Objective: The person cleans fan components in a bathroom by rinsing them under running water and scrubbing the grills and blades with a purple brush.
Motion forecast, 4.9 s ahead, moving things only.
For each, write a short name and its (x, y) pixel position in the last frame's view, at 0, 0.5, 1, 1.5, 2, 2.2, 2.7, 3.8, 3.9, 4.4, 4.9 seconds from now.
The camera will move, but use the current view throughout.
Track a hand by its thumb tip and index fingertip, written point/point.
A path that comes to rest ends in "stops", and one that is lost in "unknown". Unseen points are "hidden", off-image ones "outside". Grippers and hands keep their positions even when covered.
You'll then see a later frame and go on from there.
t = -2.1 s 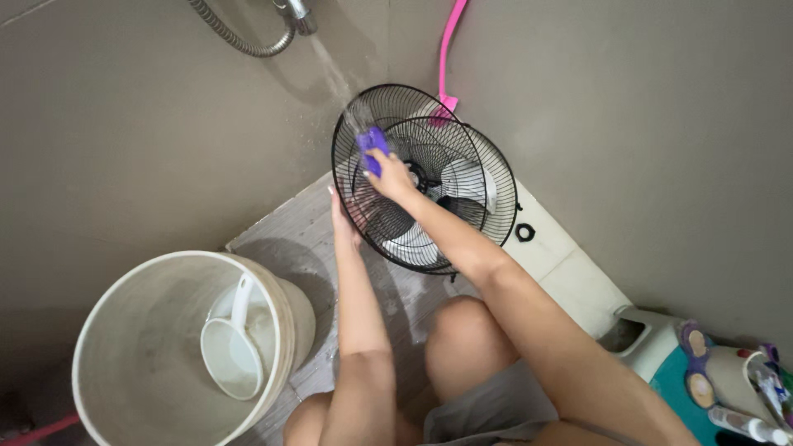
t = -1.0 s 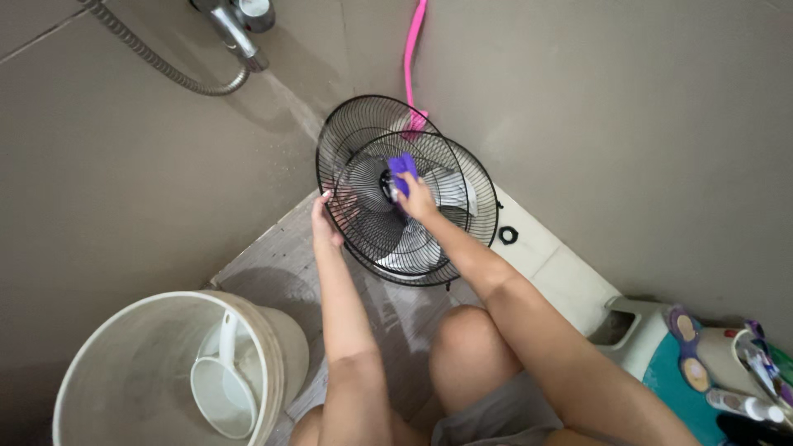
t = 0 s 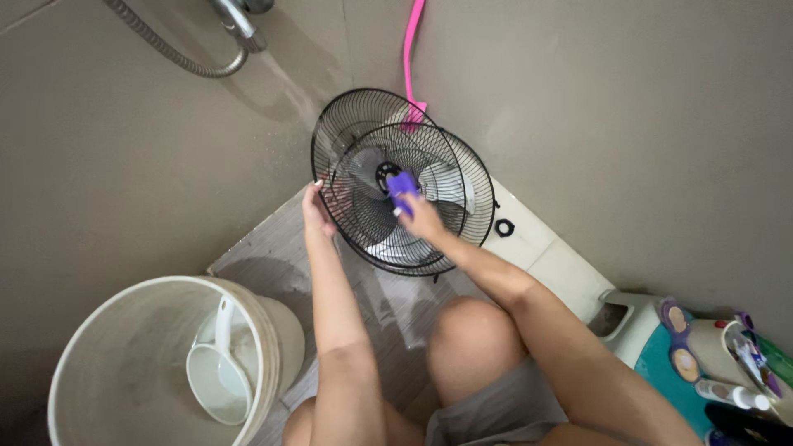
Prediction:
purple scrub brush: (403, 192) (354, 175) (333, 164) (337, 196) (366, 184) (352, 203) (355, 212) (405, 196) (398, 198) (407, 191) (438, 136)
black wire fan grill with center ring: (387, 177) (397, 160) (381, 170) (392, 190) (400, 194) (400, 197) (401, 197) (398, 197) (396, 198) (387, 208) (390, 215)
left hand: (319, 182)/(330, 176) (314, 196)/(343, 183) (333, 217)/(333, 201) (330, 214)/(341, 213) (337, 218)/(354, 215) (330, 215)/(345, 211) (327, 212)/(344, 208) (326, 213)/(334, 209) (325, 214)/(333, 210) (312, 229)/(324, 230) (305, 257)/(341, 246)
right hand: (393, 217)/(394, 197) (354, 215)/(353, 196) (332, 187)/(328, 160) (347, 213)/(342, 195) (364, 206)/(363, 190) (357, 222)/(352, 203) (360, 231)/(356, 216) (398, 215)/(397, 201) (394, 223)/(393, 208) (397, 208)/(400, 194) (423, 169)/(429, 146)

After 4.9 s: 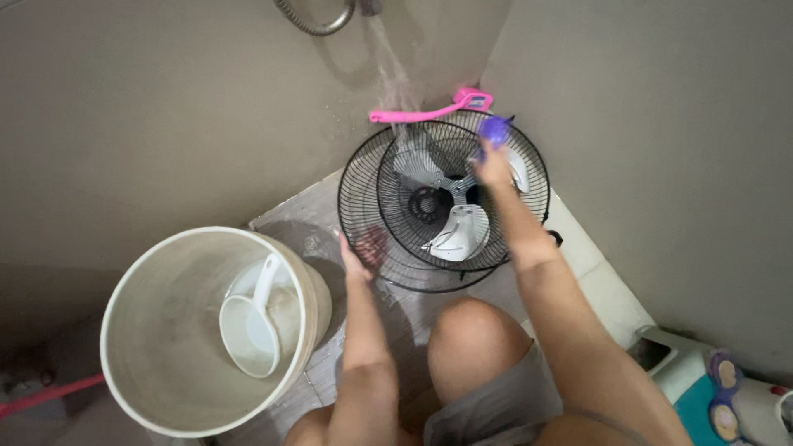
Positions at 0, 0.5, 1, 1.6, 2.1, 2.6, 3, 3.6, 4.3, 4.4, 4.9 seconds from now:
purple scrub brush: (493, 134) (451, 190) (399, 159) (417, 204) (415, 203) (396, 195) (415, 172) (419, 190) (419, 158) (422, 137) (402, 114)
black wire fan grill with center ring: (428, 203) (397, 214) (422, 207) (420, 206) (416, 204) (420, 206) (422, 204) (426, 203) (431, 176) (437, 167) (432, 154)
left hand: (336, 227)/(373, 224) (295, 228)/(323, 219) (339, 213)/(341, 210) (344, 230)/(328, 213) (341, 231)/(326, 214) (342, 228)/(330, 211) (344, 226)/(331, 210) (351, 226)/(334, 212) (371, 176)/(364, 175) (378, 155)/(364, 153) (380, 111)/(374, 105)
right hand: (470, 164)/(481, 142) (448, 221)/(449, 216) (424, 185)/(400, 177) (422, 224)/(406, 199) (437, 225)/(413, 215) (416, 220)/(398, 205) (428, 200)/(414, 181) (425, 217)/(417, 193) (410, 178)/(414, 145) (407, 158)/(418, 123) (394, 131)/(405, 106)

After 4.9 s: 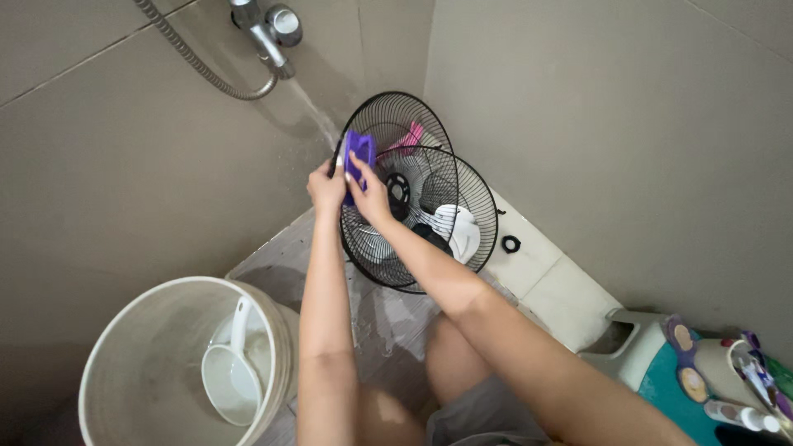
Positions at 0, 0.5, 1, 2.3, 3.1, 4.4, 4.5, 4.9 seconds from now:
purple scrub brush: (358, 161) (370, 174) (361, 155) (352, 181) (352, 183) (382, 185) (397, 193) (371, 185)
left hand: (339, 162)/(334, 157) (337, 167)/(336, 162) (326, 155)/(351, 158) (336, 171)/(329, 159) (311, 161)/(329, 161) (326, 202)/(325, 178) stops
right hand: (354, 177)/(360, 154) (358, 190)/(360, 169) (360, 164)/(373, 138) (347, 200)/(348, 179) (339, 229)/(346, 207) (374, 192)/(402, 165) (380, 191)/(410, 166) (365, 192)/(391, 161)

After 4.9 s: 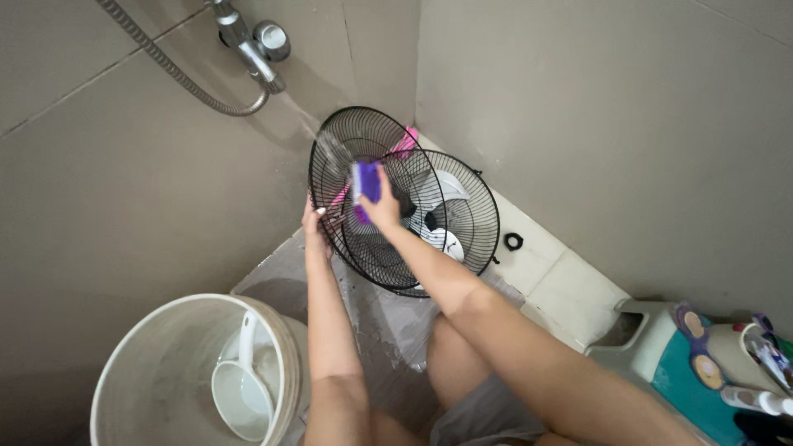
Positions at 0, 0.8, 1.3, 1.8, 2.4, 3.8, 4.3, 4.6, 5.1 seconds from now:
purple scrub brush: (365, 188) (393, 197) (380, 133) (489, 117) (464, 161) (333, 147) (348, 177) (369, 188) (353, 193)
black wire fan grill with center ring: (377, 198) (376, 204) (398, 175) (418, 170) (360, 202) (381, 210) (371, 220) (377, 232) (368, 254)
left hand: (321, 210)/(316, 184) (314, 211)/(314, 190) (350, 173)/(354, 157) (325, 213)/(350, 207) (272, 213)/(289, 216) (268, 184)/(312, 173) (294, 204)/(299, 208) (292, 223)/(295, 231) (321, 245)/(274, 242)
right hand: (359, 196)/(384, 163) (375, 192)/(408, 168) (365, 160)/(367, 122) (506, 122)/(507, 94) (443, 188)/(449, 159) (334, 175)/(338, 142) (348, 199)/(359, 171) (368, 206)/(387, 186) (364, 197)/(364, 182)

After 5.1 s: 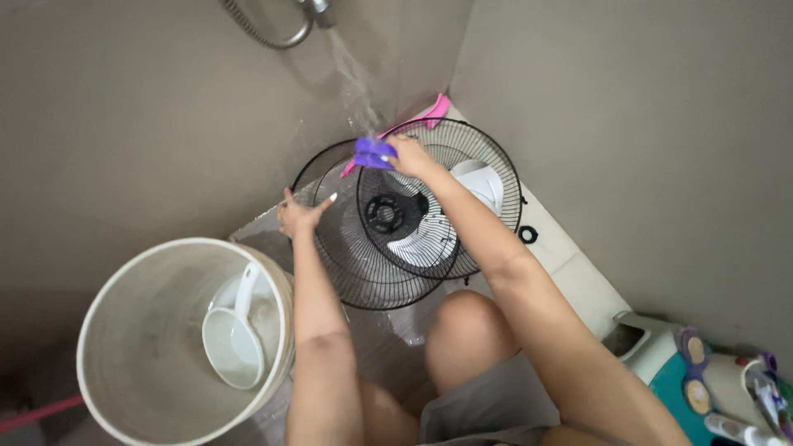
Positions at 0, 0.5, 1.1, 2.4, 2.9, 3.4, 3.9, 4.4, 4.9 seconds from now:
purple scrub brush: (374, 154) (374, 168) (403, 154) (437, 154) (443, 177) (439, 153) (420, 149) (387, 142) (442, 208)
black wire fan grill with center ring: (378, 219) (388, 215) (401, 212) (403, 213) (404, 214) (399, 217) (398, 215) (395, 216) (402, 219)
left hand: (333, 202)/(284, 191) (402, 228)/(354, 193) (418, 234)/(362, 206) (409, 170)/(399, 168) (415, 247)/(379, 192) (411, 246)/(370, 197) (412, 244)/(368, 196) (409, 243)/(365, 197) (411, 240)/(364, 204)
right hand: (385, 160)/(388, 143) (389, 186)/(381, 161) (410, 181)/(409, 153) (433, 180)/(441, 138) (434, 201)/(435, 167) (441, 176)/(433, 145) (420, 177)/(412, 141) (385, 150)/(386, 112) (461, 229)/(433, 206)

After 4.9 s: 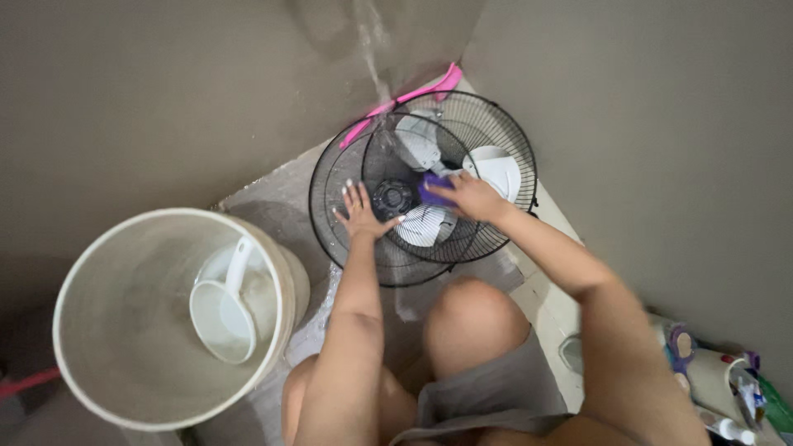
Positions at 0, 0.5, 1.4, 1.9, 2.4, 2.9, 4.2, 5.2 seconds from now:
purple scrub brush: (436, 190) (390, 137) (431, 56) (397, 90) (393, 103) (436, 112) (388, 106) (363, 93)
black wire fan grill with center ring: (393, 198) (391, 191) (407, 139) (399, 148) (398, 146) (400, 143) (407, 138) (410, 142)
left hand: (401, 220)/(356, 180) (328, 219)/(313, 231) (335, 86)/(334, 119) (335, 81)/(350, 75) (323, 88)/(335, 77) (330, 107)/(329, 84) (286, 71)/(354, 48) (320, 83)/(345, 79)
right hand: (453, 212)/(427, 186) (400, 161)/(389, 118) (422, 67)/(438, 24) (397, 124)/(414, 71) (392, 135)/(405, 82) (422, 122)/(458, 90) (398, 132)/(377, 90) (361, 100)/(356, 80)

